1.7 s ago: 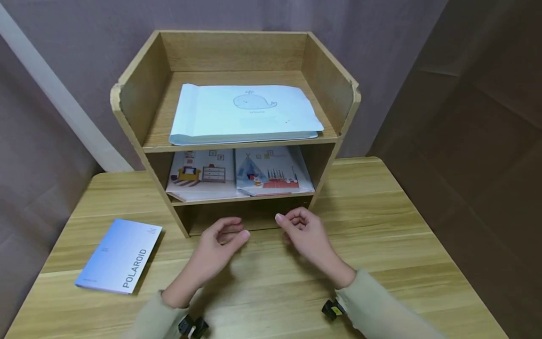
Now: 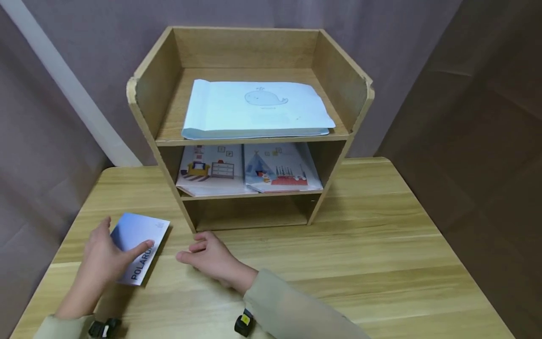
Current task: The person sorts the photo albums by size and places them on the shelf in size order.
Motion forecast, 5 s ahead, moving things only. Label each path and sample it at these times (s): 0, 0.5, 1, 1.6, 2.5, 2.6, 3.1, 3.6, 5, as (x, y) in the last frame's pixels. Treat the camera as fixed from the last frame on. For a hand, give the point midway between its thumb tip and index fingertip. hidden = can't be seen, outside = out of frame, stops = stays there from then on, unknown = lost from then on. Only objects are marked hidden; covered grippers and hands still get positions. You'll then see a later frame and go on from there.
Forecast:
blue Polaroid photo album: (135, 245) (141, 248) (146, 254) (152, 257) (157, 271) (159, 271) (184, 268) (215, 257) (240, 238)
left hand: (140, 229) (146, 242) (151, 244) (153, 248) (151, 258) (154, 257) (179, 251) (208, 242) (234, 232)
right hand: (196, 244) (191, 244) (189, 246) (189, 247) (196, 249) (198, 247) (216, 246) (243, 238) (265, 231)

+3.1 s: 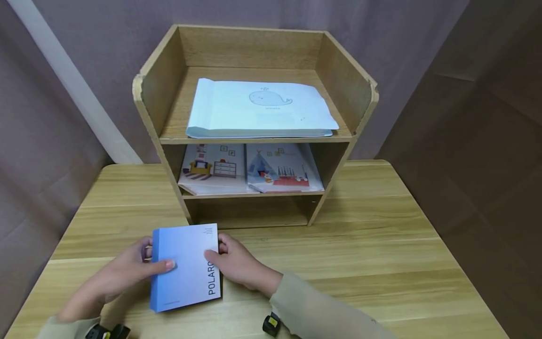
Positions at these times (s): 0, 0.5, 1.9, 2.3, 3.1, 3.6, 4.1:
blue Polaroid photo album: (185, 266) (216, 255) (242, 238) (248, 228) (240, 223) (233, 222) (228, 221)
left hand: (179, 249) (209, 241) (235, 231) (240, 239) (234, 235) (224, 233) (218, 232)
right hand: (216, 245) (244, 237) (266, 231) (272, 222) (263, 228) (255, 243) (250, 243)

